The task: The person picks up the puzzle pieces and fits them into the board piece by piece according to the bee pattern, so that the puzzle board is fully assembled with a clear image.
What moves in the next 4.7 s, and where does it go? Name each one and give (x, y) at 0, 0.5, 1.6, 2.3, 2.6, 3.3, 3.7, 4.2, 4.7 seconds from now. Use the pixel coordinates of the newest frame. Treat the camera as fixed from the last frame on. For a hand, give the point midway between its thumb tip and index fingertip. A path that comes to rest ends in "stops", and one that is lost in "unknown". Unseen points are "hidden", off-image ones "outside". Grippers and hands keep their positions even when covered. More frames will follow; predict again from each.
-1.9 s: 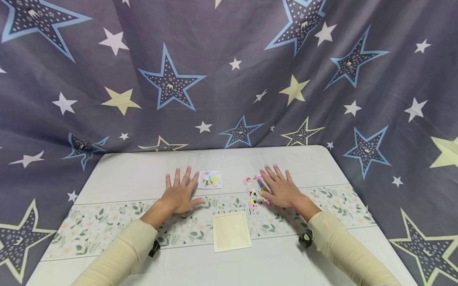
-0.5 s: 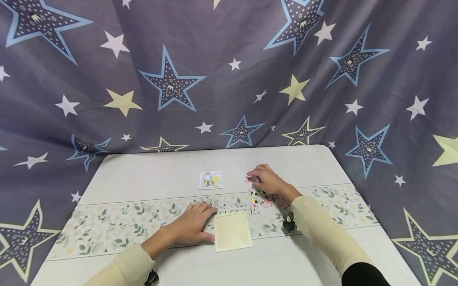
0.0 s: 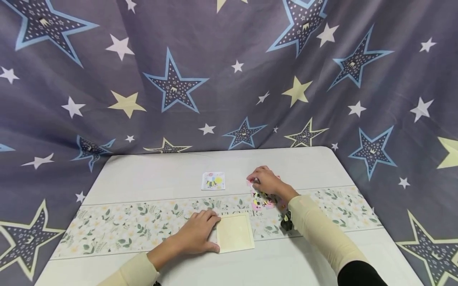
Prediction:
pink corner puzzle piece with part of a flower: (250, 183) (250, 183) (246, 191) (233, 210) (227, 219) (222, 225) stops
right hand: (245, 181) (245, 182) (241, 190) (230, 208) (223, 216) (218, 224) (218, 222) (233, 197) (252, 179)

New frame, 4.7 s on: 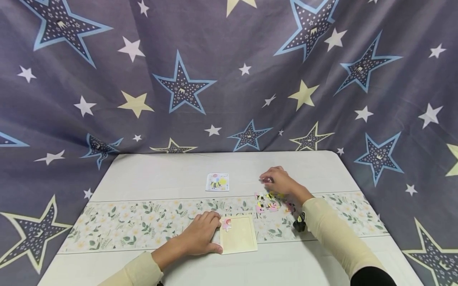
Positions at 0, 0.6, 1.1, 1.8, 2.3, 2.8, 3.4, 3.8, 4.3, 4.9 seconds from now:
pink and blue edge puzzle piece: (266, 181) (265, 181) (265, 181) (257, 188) (245, 203) (237, 219) (234, 223) stops
right hand: (257, 181) (261, 181) (261, 181) (252, 187) (241, 202) (232, 218) (230, 223) (229, 223) (234, 208) (259, 186)

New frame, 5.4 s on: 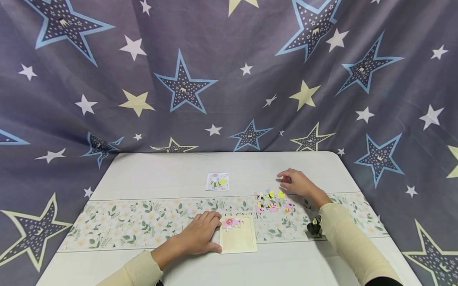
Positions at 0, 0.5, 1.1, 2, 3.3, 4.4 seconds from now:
pink corner puzzle piece: (282, 181) (282, 182) (281, 183) (279, 186) (250, 217) (245, 222)
right hand: (274, 180) (275, 183) (274, 183) (274, 185) (245, 214) (241, 222)

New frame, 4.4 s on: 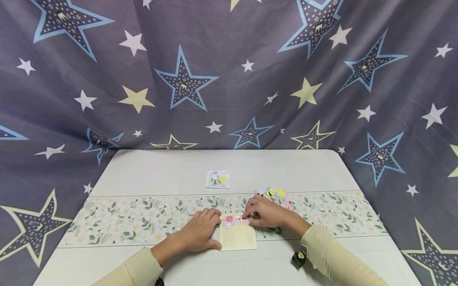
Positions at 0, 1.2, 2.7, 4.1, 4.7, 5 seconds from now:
puzzle piece with striped bee tail: hidden (260, 194) (255, 194) (234, 225) (228, 231) (228, 231)
right hand: (241, 219) (254, 193) (250, 193) (229, 223) (223, 230) (223, 229)

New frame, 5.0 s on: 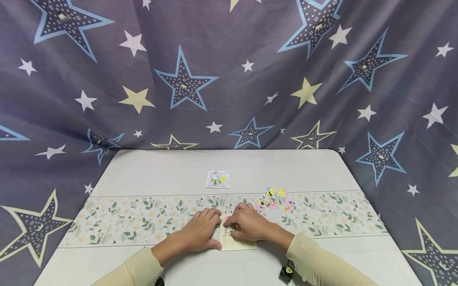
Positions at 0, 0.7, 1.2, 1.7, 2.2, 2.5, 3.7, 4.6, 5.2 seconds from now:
yellow, black and blue bee body puzzle piece: (271, 191) (271, 191) (271, 191) (271, 191) (271, 191) (271, 191) (270, 192) (263, 197) (249, 213)
right hand: (223, 229) (223, 232) (228, 219) (245, 198) (259, 191) (264, 190) (264, 191) (257, 195) (245, 211)

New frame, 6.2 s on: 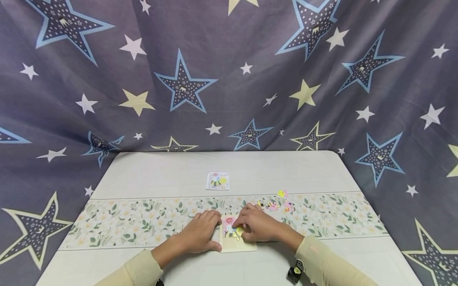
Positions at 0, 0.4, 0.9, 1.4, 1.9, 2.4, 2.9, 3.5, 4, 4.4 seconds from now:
puzzle piece with yellow bee head: (281, 194) (281, 194) (281, 194) (281, 194) (281, 194) (281, 194) (281, 194) (281, 194) (279, 194) (272, 198)
right hand: (233, 230) (233, 230) (233, 230) (240, 216) (256, 200) (270, 192) (277, 192) (277, 193) (275, 193) (269, 197)

